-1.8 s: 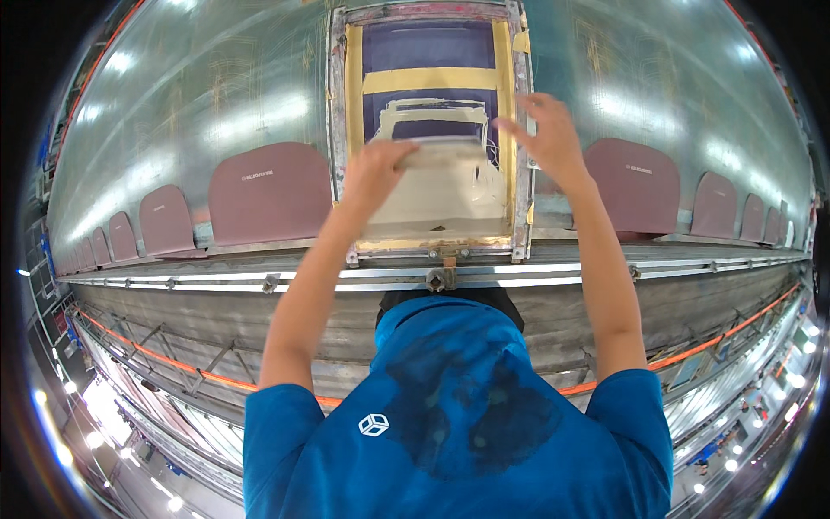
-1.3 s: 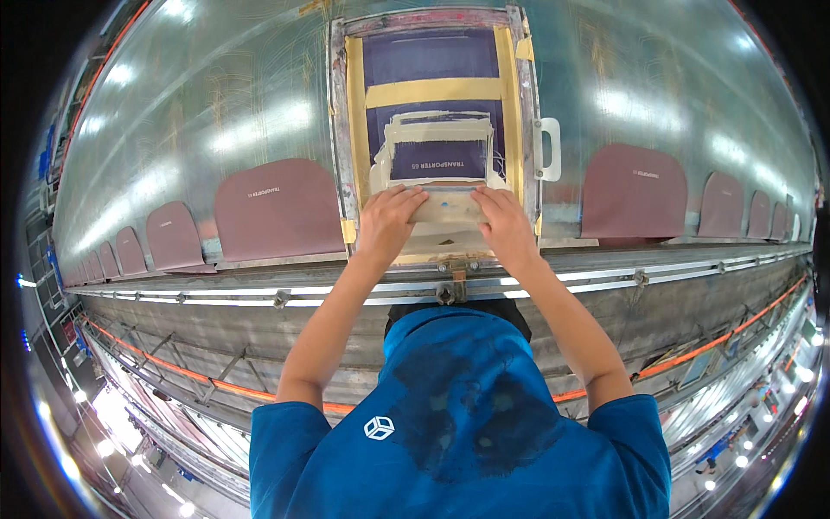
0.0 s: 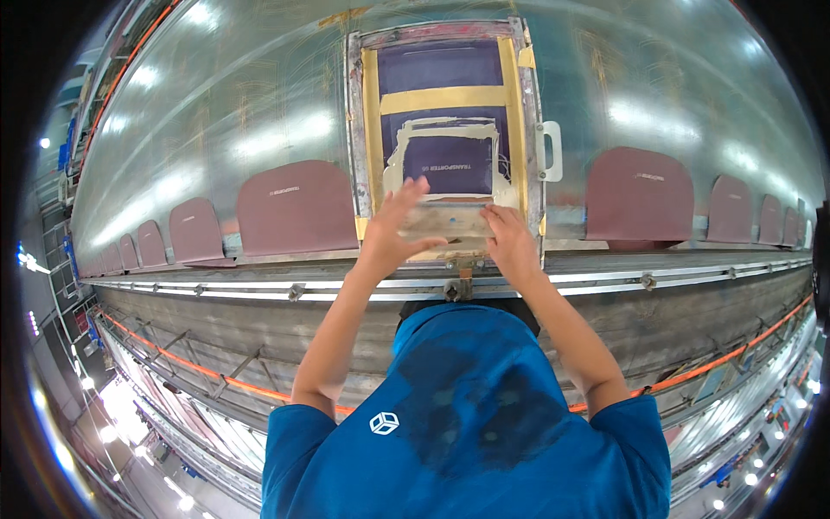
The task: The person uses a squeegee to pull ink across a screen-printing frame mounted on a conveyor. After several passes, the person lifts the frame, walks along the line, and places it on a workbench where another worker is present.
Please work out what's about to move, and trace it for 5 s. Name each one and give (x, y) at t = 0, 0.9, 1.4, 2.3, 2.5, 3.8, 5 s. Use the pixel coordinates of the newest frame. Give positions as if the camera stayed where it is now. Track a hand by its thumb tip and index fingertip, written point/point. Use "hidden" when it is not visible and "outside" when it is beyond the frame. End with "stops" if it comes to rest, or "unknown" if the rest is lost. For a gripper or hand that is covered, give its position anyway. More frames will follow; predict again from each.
metal screen-printing frame with purple mesh: (445, 136) (455, 130) (442, 124) (427, 137) (428, 138) (428, 147) (455, 120)
ink-covered wooden squeegee: (450, 219) (463, 204) (449, 212) (428, 246) (433, 225) (439, 220) (470, 199)
left hand: (438, 238)/(426, 187) (426, 213)/(442, 191) (416, 233)/(428, 201) (387, 263)/(408, 237) (395, 241)/(415, 215) (394, 223)/(416, 204) (427, 217)/(441, 190)
right hand: (494, 236)/(485, 212) (552, 109)/(556, 98) (554, 96)/(557, 94) (534, 104)/(535, 103) (537, 110)/(539, 109) (481, 243)/(471, 213) (561, 84)/(562, 83)

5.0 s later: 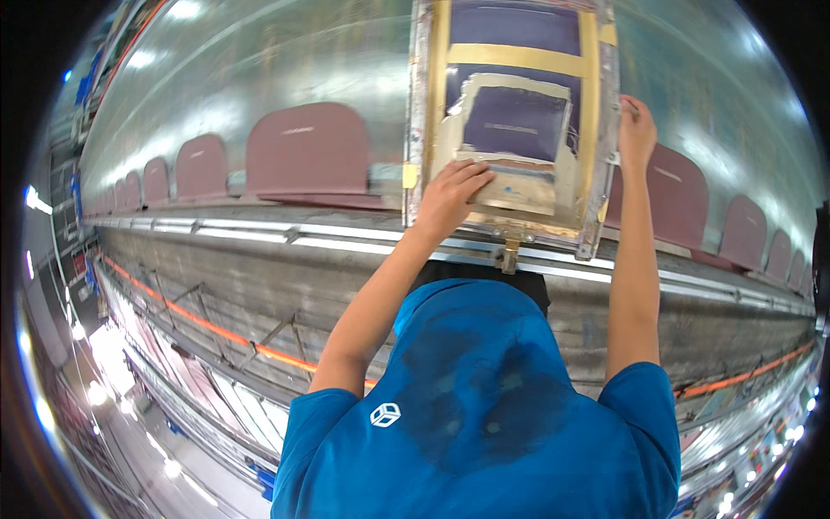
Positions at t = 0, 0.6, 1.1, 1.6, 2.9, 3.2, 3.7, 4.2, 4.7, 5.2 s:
metal screen-printing frame with purple mesh: (511, 109) (414, 88) (430, 112) (453, 115) (453, 115) (534, 142) (558, 126) (482, 125) (460, 119) (463, 118)
ink-covered wooden squeegee: (514, 188) (406, 159) (411, 206) (466, 131) (470, 171) (540, 187) (556, 178) (469, 180) (434, 213) (455, 107)
left hand: (467, 197)/(488, 174) (369, 178)/(386, 155) (372, 217)/(393, 195) (425, 129)/(447, 114) (436, 172)/(449, 159) (522, 188)/(526, 184) (540, 191)/(547, 180) (430, 192)/(449, 169) (395, 220)/(416, 197) (417, 120)/(435, 103)
right hand: (620, 102)/(620, 100) (508, 77)/(510, 76) (533, 97)/(533, 93) (489, 151)/(491, 124) (508, 193)/(501, 166) (611, 156)/(619, 144) (645, 125)/(643, 123) (576, 102)/(573, 100) (552, 99)/(552, 98) (488, 119)/(495, 94)

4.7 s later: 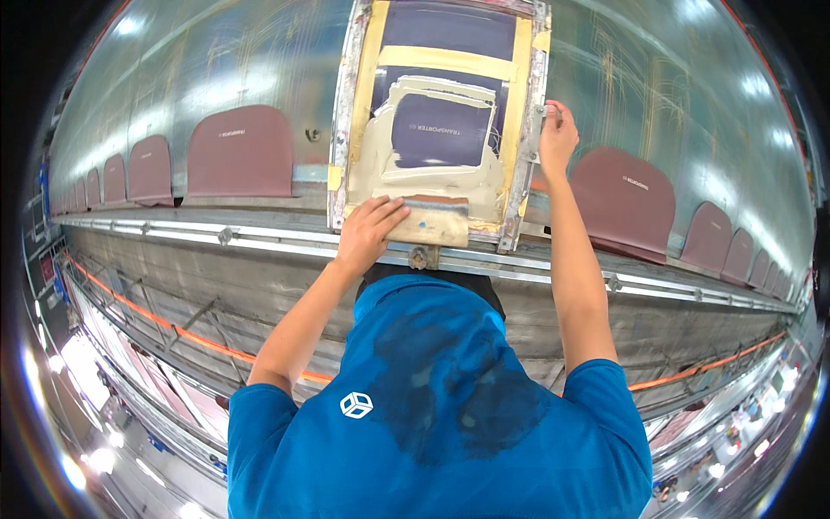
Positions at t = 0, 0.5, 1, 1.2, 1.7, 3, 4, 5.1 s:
metal screen-printing frame with purple mesh: (441, 112) (441, 109) (441, 109) (441, 109) (441, 109) (441, 109) (504, 112) (460, 126)
ink-covered wooden squeegee: (425, 222) (455, 111) (442, 161) (445, 127) (444, 80) (535, 184) (541, 235) (454, 244)
left hand: (382, 228)/(407, 206) (410, 121)/(431, 104) (401, 162)/(424, 146) (407, 130)/(426, 113) (399, 90)/(423, 73) (498, 189)/(517, 168) (494, 243)/(528, 221) (410, 256)/(438, 231)
right hand: (552, 108)/(551, 105) (490, 128)/(500, 101) (480, 187)/(477, 156) (483, 154)/(479, 123) (483, 114)/(480, 83) (536, 337)/(529, 335) (641, 123)/(636, 118) (580, 128)/(578, 123)

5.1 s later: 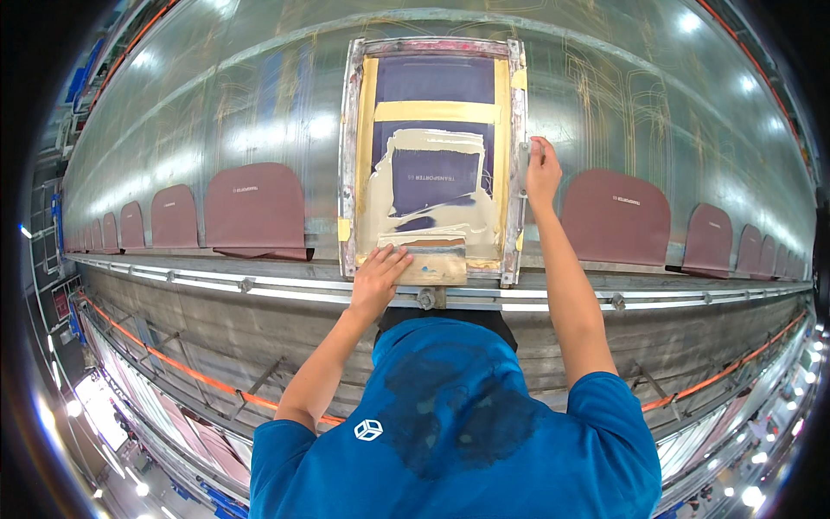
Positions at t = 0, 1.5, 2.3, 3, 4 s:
metal screen-printing frame with purple mesh: (434, 158) (431, 154) (443, 152) (381, 155) (355, 179)
ink-covered wooden squeegee: (427, 263) (440, 173) (444, 226) (385, 229) (405, 199)
left hand: (390, 277)/(410, 253) (402, 182)/(419, 163) (408, 231)/(425, 212) (353, 250)/(366, 225) (367, 205)/(383, 189)
right hand: (534, 144)/(533, 139) (477, 192)/(472, 170) (542, 136)/(544, 132) (497, 144)/(496, 142) (438, 219)/(435, 193)

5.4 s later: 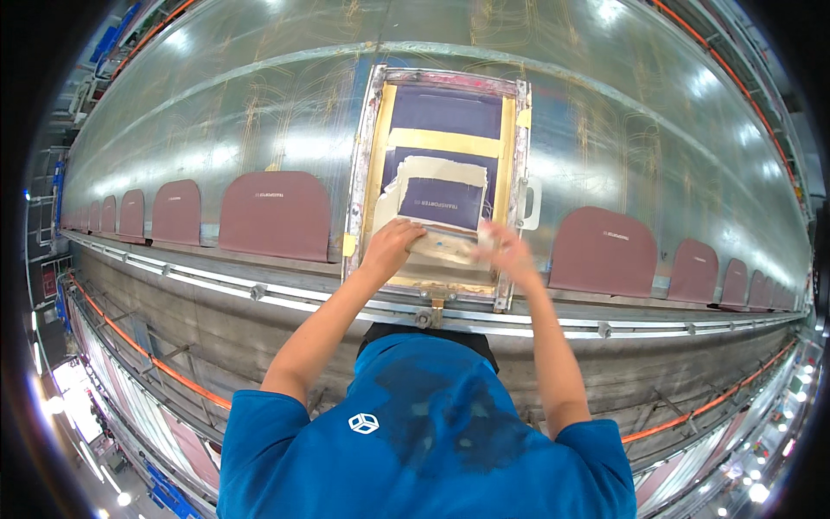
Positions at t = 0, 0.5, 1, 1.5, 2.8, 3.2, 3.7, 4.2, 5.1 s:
metal screen-printing frame with purple mesh: (440, 182) (472, 168) (418, 162) (419, 171) (419, 171) (419, 171) (531, 180) (452, 153) (451, 130)
ink-covered wooden squeegee: (446, 244) (471, 244) (411, 239) (383, 203) (391, 165) (425, 243) (575, 258) (456, 230) (456, 154)
left hand: (402, 243)/(422, 229) (429, 253)/(448, 230) (366, 258)/(385, 231) (346, 215)/(362, 194) (360, 170)/(373, 156) (385, 237)/(400, 223) (535, 258)/(556, 237) (413, 249)/(433, 223) (415, 163)/(433, 147)
right hand: (481, 248)/(490, 224) (567, 160)/(566, 159) (517, 152)/(517, 151) (459, 164)/(473, 147) (419, 182)/(416, 161) (451, 258)/(452, 233) (640, 177)/(637, 174) (561, 151)/(558, 150) (486, 174)/(492, 148)

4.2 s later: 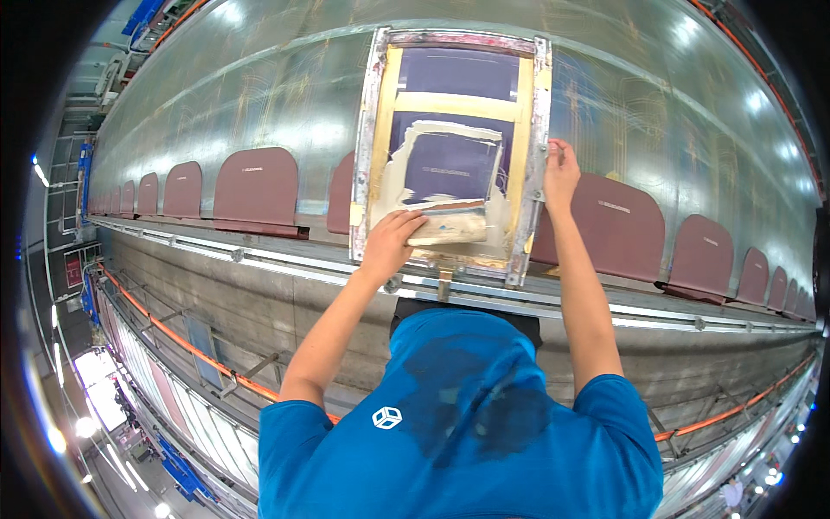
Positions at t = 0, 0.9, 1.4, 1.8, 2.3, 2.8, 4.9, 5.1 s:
metal screen-printing frame with purple mesh: (453, 149) (430, 135) (430, 135) (430, 135) (430, 135) (451, 155) (355, 120) (355, 120)
ink-covered wooden squeegee: (447, 226) (447, 153) (449, 169) (441, 202) (436, 212) (451, 221) (349, 122) (351, 154)
left hand: (409, 243)/(426, 219) (410, 162)/(427, 147) (409, 176)/(427, 159) (402, 200)/(421, 182) (399, 208)/(415, 196) (415, 228)/(431, 207) (328, 130)/(338, 116) (334, 157)/(342, 146)
right hand: (553, 146)/(552, 145) (476, 171)/(481, 147) (482, 194)/(480, 166) (474, 221)/(472, 192) (467, 233)/(467, 205) (553, 139)/(555, 136) (370, 132)/(366, 116) (372, 163)/(368, 147)

